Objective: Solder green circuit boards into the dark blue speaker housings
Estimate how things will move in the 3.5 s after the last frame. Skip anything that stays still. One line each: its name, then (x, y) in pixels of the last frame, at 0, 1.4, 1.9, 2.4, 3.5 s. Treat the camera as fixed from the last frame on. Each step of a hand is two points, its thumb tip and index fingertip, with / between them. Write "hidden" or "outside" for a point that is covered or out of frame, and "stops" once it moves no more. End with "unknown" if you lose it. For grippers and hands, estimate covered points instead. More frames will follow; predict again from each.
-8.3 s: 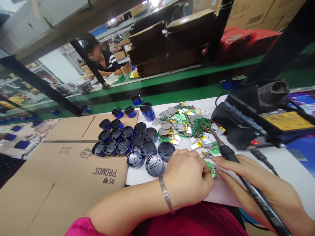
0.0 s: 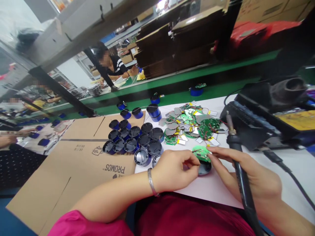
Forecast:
black soldering iron: (237, 154) (252, 162) (256, 164) (250, 164) (251, 164)
green circuit board with battery: (201, 153) (210, 167) stops
left hand: (198, 169)/(200, 169) (211, 161)/(211, 162) (208, 159)/(208, 162) (209, 160)/(210, 163) (213, 161)/(211, 165)
right hand: (213, 158)/(215, 149) (216, 158)/(226, 148) (220, 159)/(230, 150) (218, 158)/(228, 150) (219, 160)/(229, 151)

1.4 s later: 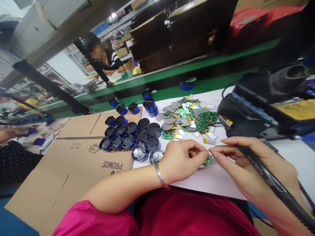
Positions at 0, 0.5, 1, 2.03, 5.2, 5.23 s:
dark blue speaker housing: (203, 162) (203, 162) (203, 162) (203, 162) (194, 157) (195, 157)
left hand: (208, 154)/(208, 156) (205, 152)/(205, 156) (206, 154)/(207, 156) (210, 154)/(208, 158) (199, 165)/(199, 168) (199, 164)/(200, 168)

